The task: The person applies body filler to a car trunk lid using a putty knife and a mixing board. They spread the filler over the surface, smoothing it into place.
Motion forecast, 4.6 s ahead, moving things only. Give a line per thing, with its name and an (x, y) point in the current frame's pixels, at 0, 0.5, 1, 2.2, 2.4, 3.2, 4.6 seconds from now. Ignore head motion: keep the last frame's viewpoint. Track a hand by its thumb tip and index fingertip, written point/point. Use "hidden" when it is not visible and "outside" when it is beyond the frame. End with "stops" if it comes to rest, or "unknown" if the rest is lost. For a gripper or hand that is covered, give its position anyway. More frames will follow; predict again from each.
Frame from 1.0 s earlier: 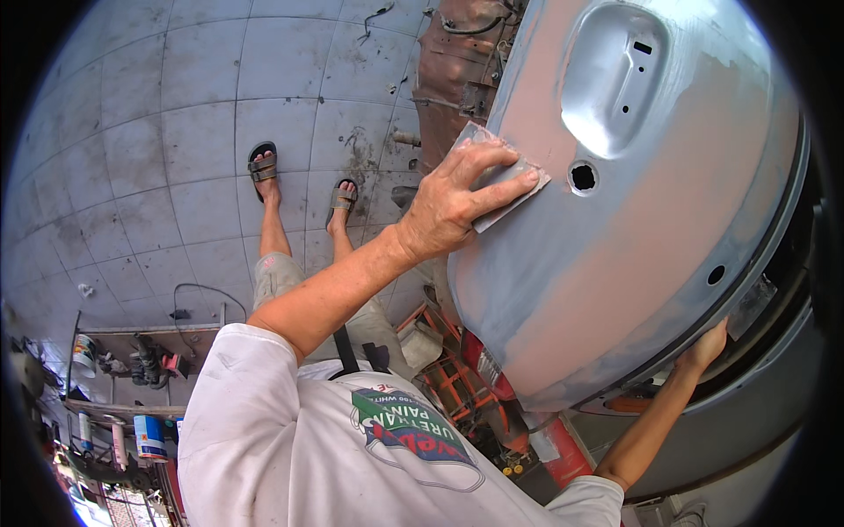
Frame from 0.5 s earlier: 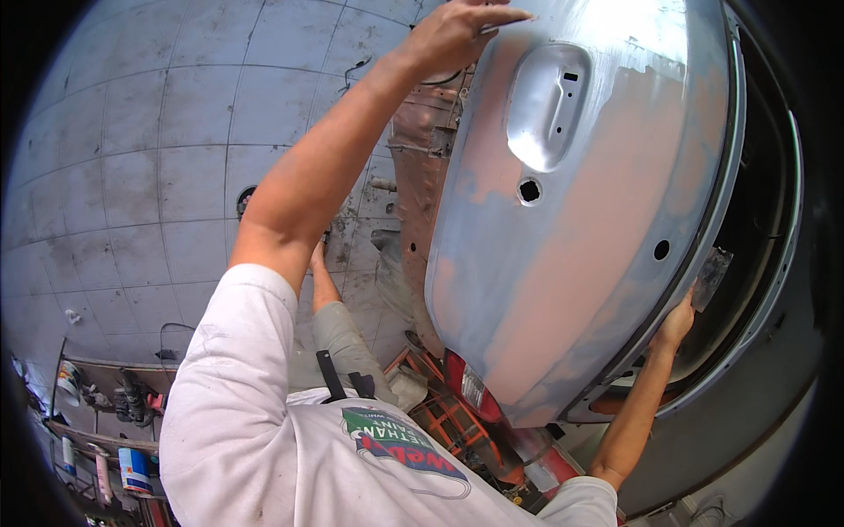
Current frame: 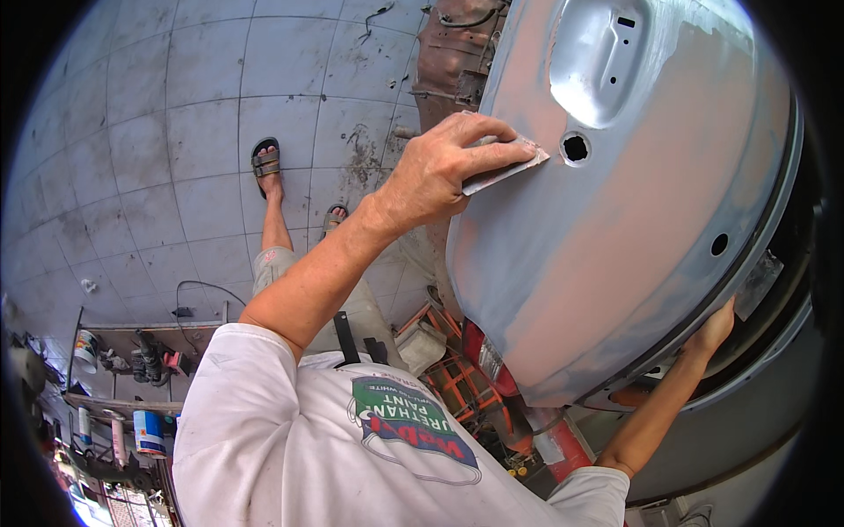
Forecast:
small putty spreader blade: (508, 163) (506, 96) (522, 193) (390, 349) (359, 237) (470, 92) (532, 98)
metal mixing board with filler: (757, 286) (749, 266) (752, 269) (485, 402) (497, 360) (469, 309) (494, 371)
left hand: (491, 170)/(533, 155) (500, 108)/(541, 93) (490, 182)/(544, 191) (368, 353)/(417, 352) (351, 248)/(386, 221) (439, 100)/(493, 83) (517, 108)/(541, 86)
right hand: (728, 287)/(713, 272) (733, 265)/(711, 254) (733, 266)/(710, 256) (496, 406)/(483, 393) (503, 379)/(501, 350) (487, 327)/(483, 287) (508, 385)/(514, 353)

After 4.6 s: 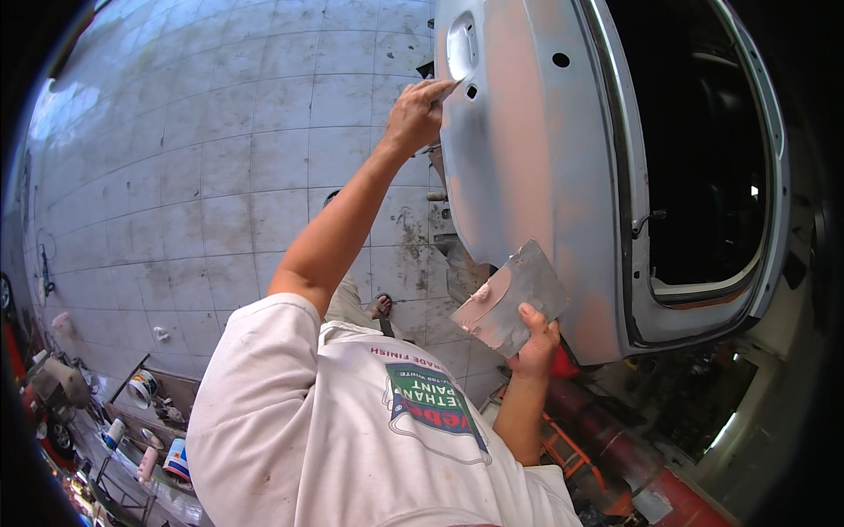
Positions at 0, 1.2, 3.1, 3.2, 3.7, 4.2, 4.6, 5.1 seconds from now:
small putty spreader blade: (447, 90) (497, 337) outside outside outside outside outside outside
metal mixing board with filler: (512, 300) (552, 355) (637, 64) (639, 60) (634, 59) stops
left hand: (441, 97)/(449, 82) (448, 337)/(488, 349) outside outside outside outside outside outside
right hand: (527, 306)/(528, 282) (566, 364)/(565, 330) (631, 48)/(631, 85) stops

